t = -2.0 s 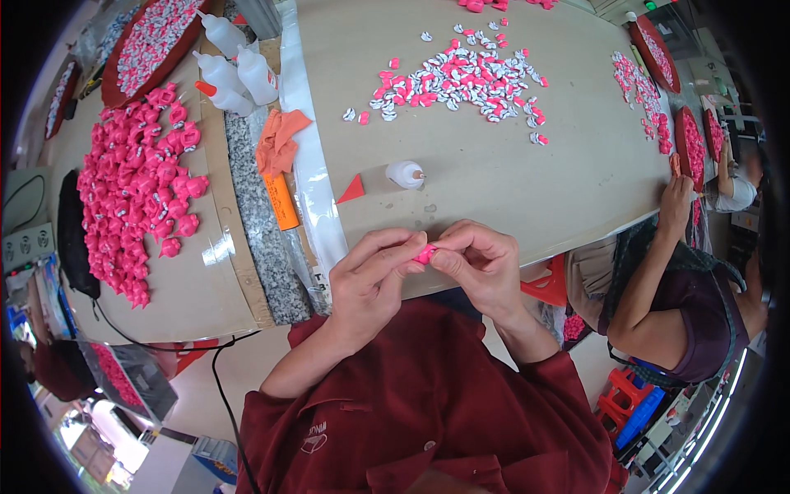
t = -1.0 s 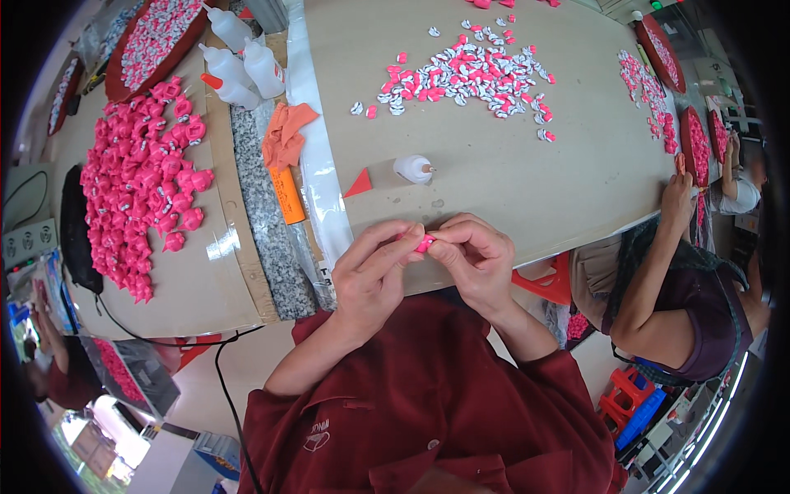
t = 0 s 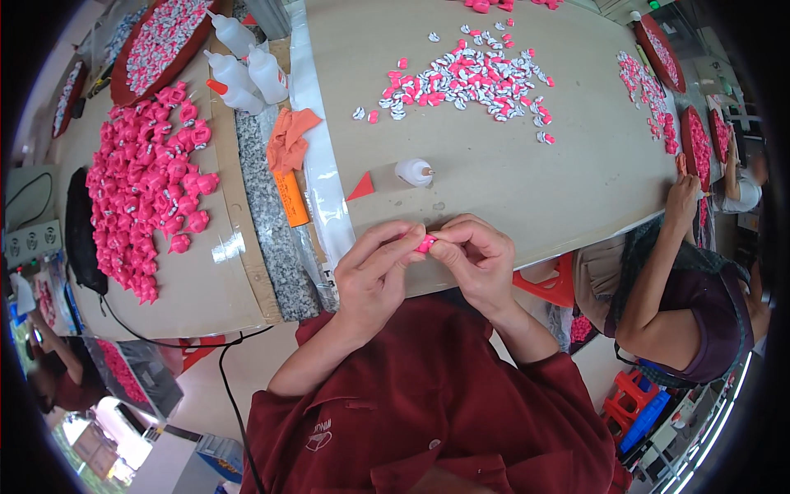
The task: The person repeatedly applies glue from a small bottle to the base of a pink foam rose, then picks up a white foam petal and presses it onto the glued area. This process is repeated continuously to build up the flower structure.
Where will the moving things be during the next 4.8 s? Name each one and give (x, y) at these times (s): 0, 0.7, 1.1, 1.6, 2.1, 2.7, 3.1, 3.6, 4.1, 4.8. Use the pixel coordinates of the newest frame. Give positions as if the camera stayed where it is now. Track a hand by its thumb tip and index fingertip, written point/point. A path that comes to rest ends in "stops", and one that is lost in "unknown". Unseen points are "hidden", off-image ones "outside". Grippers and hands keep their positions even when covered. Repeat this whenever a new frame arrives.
small glue bottle with needle tip: (413, 173) (413, 173) (413, 173) (432, 173) (447, 178) (448, 180) (492, 172) (459, 199) (490, 241) (471, 242)
pink foam rose: (426, 243) (420, 239) (297, 194) (206, 180) hidden hidden hidden hidden hidden hidden
pink foam rose: hidden hidden hidden hidden hidden outside (407, 104) (408, 203) (379, 205) (384, 212)
left hand: (410, 247)/(424, 231) (409, 246)/(414, 228) (296, 205)/(286, 188) (227, 137)/(213, 116) outside outside (399, 97)/(408, 76) (388, 211)/(397, 178) (376, 219)/(375, 183) (383, 228)/(385, 196)
right hand: (434, 246)/(433, 241) (434, 240)/(432, 234) (435, 202)/(446, 163) (429, 186)/(440, 157) (428, 192)/(442, 161) (429, 190)/(442, 160) (463, 184)/(479, 149) (427, 204)/(450, 162) (456, 254)/(484, 212) (444, 258)/(462, 216)

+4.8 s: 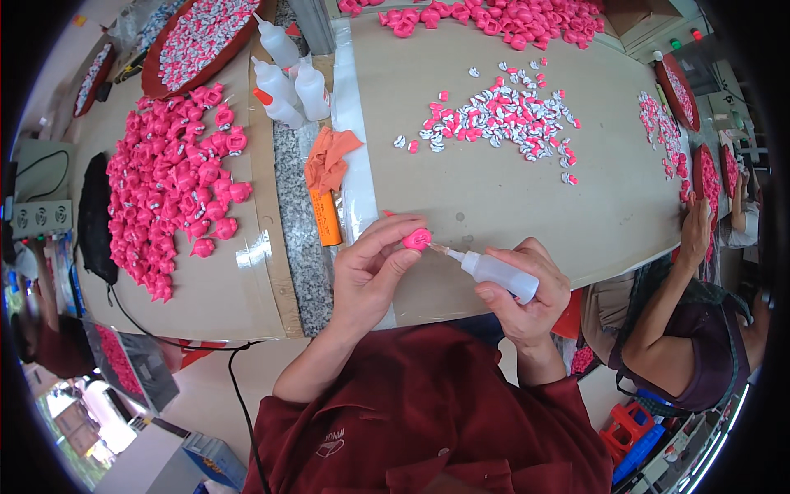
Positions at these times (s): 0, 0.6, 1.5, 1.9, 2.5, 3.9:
small glue bottle with needle tip: (500, 275) (508, 272) (445, 202) stops
pink foam rose: (417, 240) (416, 238) (414, 261) (420, 261) (429, 265) (451, 281)
small white and pink petal: hidden hidden hidden (486, 158) (484, 222) (461, 280)
left hand: (415, 255)/(419, 225) (416, 255)/(418, 224) (412, 274)/(418, 248) (415, 276)/(421, 247) (427, 282)/(428, 247) (441, 285)/(450, 262)
right hand: (471, 288)/(492, 251) (479, 282)/(500, 247) (500, 187)/(503, 165) (500, 170)/(496, 154) (490, 227)/(484, 214) (470, 278)/(465, 266)

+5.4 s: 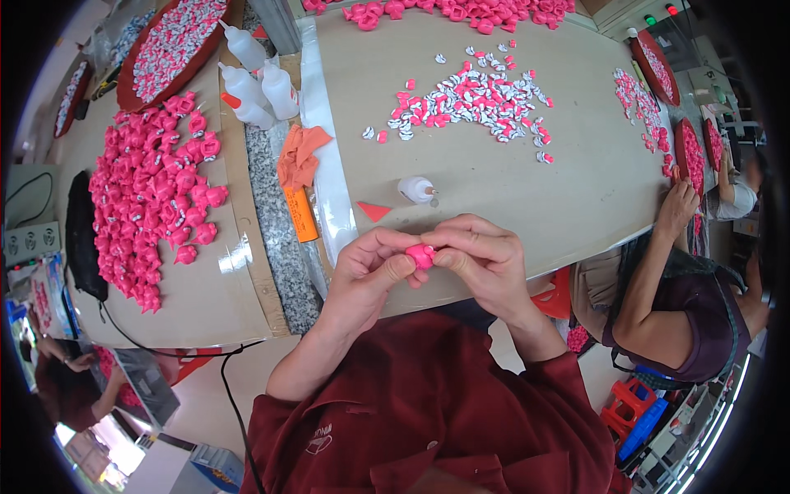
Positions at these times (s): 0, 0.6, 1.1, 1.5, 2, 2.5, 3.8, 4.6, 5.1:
pink foam rose: (420, 256) (430, 259) (435, 262) (432, 259) (436, 264) (435, 262) (429, 255) (343, 223) hidden
small white and pink petal: (430, 251) (440, 253) (442, 255) (443, 256) (443, 261) (443, 260) (437, 253) (357, 225) hidden
left hand: (410, 260)/(418, 243) (419, 262)/(426, 245) (431, 266)/(439, 251) (422, 266)/(429, 245) (428, 267)/(436, 253) (428, 267)/(433, 254) (426, 262)/(429, 246) (337, 228)/(334, 209) (290, 121)/(286, 90)
right hand: (439, 256)/(429, 236) (448, 256)/(440, 254) (453, 270)/(452, 263) (454, 258)/(445, 251) (449, 267)/(448, 262) (447, 265)/(448, 259) (446, 258)/(445, 255) (449, 233)/(445, 214) (419, 212)/(428, 180)

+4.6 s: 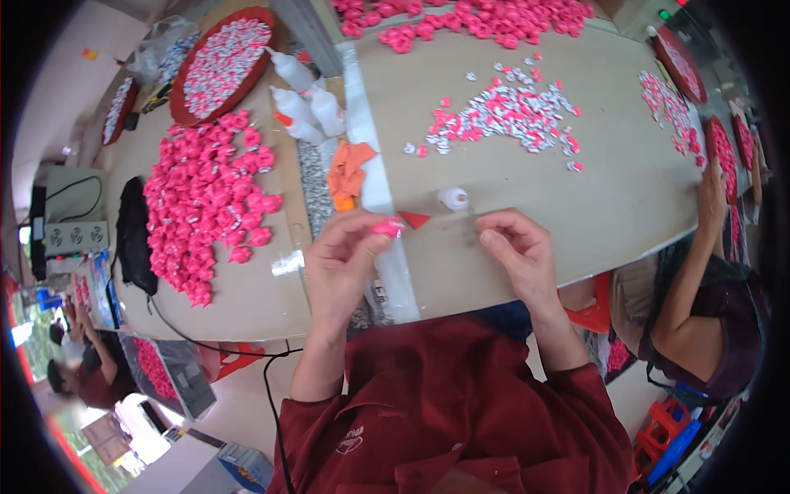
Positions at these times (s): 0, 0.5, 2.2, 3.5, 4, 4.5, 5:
small glue bottle with needle tip: (453, 198) (457, 204) (510, 254) (502, 206) (450, 186) stops
pink foam rose: hidden hidden (429, 231) (425, 239) (438, 244) (443, 251) (458, 260)
small white and pink petal: hidden hidden hidden hidden hidden (483, 208) (479, 238)
left hand: (381, 233)/(378, 216) (337, 138)/(332, 111) (441, 252)/(425, 219) (435, 257)/(425, 226) (439, 259)/(438, 234) (443, 264)/(439, 239) (458, 274)/(458, 250)
right hand: (484, 240)/(481, 221) (456, 220)/(464, 190) (487, 274)/(502, 234) (486, 221)/(494, 184) (490, 171)/(487, 149) (489, 215)/(487, 200) (477, 264)/(471, 252)

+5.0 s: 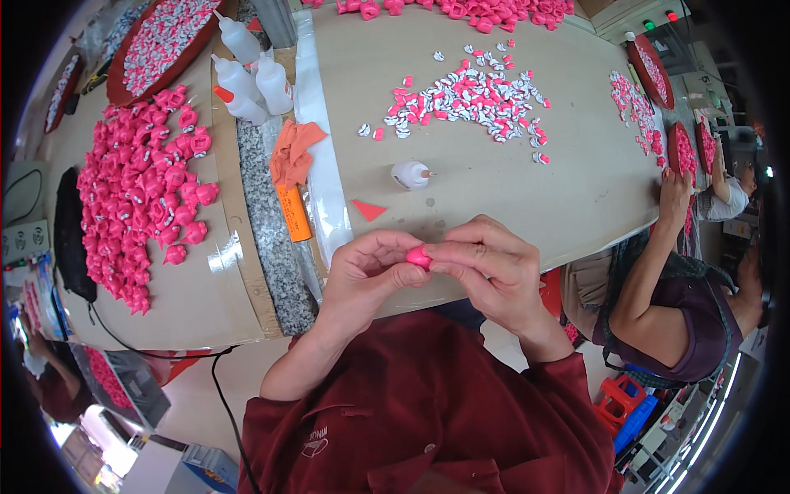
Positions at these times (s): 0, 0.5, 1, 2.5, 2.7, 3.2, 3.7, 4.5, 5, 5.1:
small glue bottle with needle tip: (411, 174) (411, 174) (411, 174) (411, 174) (411, 174) (411, 174) (411, 174) (414, 179) (429, 176) (439, 176)
pink foam rose: (418, 257) (427, 262) (424, 261) (422, 257) (422, 256) (422, 256) (416, 244) (242, 181) hidden hidden
small white and pink petal: (443, 233) (437, 262) (431, 259) (429, 254) (429, 254) (429, 254) (425, 245) (253, 180) hidden hidden
left hand: (417, 271)/(417, 245) (420, 271)/(428, 249) (412, 266)/(427, 248) (415, 261)/(425, 246) (413, 262)/(424, 245) (413, 261)/(424, 244) (408, 254)/(416, 227) (247, 192)/(239, 173) (318, 119)/(318, 99) (380, 65)/(376, 46)

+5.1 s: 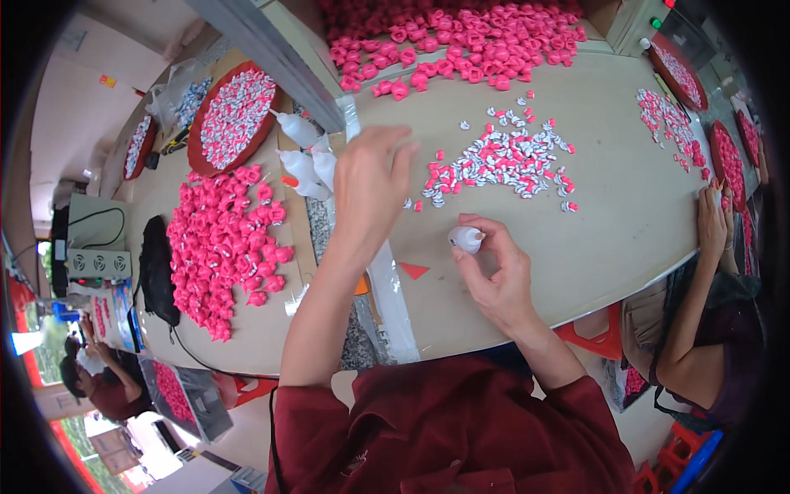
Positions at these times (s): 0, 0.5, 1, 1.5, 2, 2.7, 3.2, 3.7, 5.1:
small glue bottle with needle tip: (465, 238) (489, 238) (474, 266) (501, 303) (498, 302) (495, 302) (495, 301) (499, 298) (460, 239)
pink foam rose: hidden (414, 110) (445, 275) (426, 281) (428, 280) (426, 279) (427, 279) (424, 277) (424, 293)
left hand: (408, 147)/(403, 131) (425, 116)/(411, 103) (441, 284)/(447, 257) (429, 295)/(422, 275) (432, 295)/(425, 274) (433, 294)/(423, 273) (431, 293)/(424, 272) (431, 292)/(422, 271) (423, 305)/(422, 284)
right hand: (459, 254)/(467, 224) (477, 253)/(487, 221) (458, 274)/(475, 240) (481, 315)/(494, 280) (481, 313)/(492, 285) (479, 312)/(490, 283) (479, 311)/(489, 283) (484, 308)/(494, 279) (461, 255)/(467, 230)

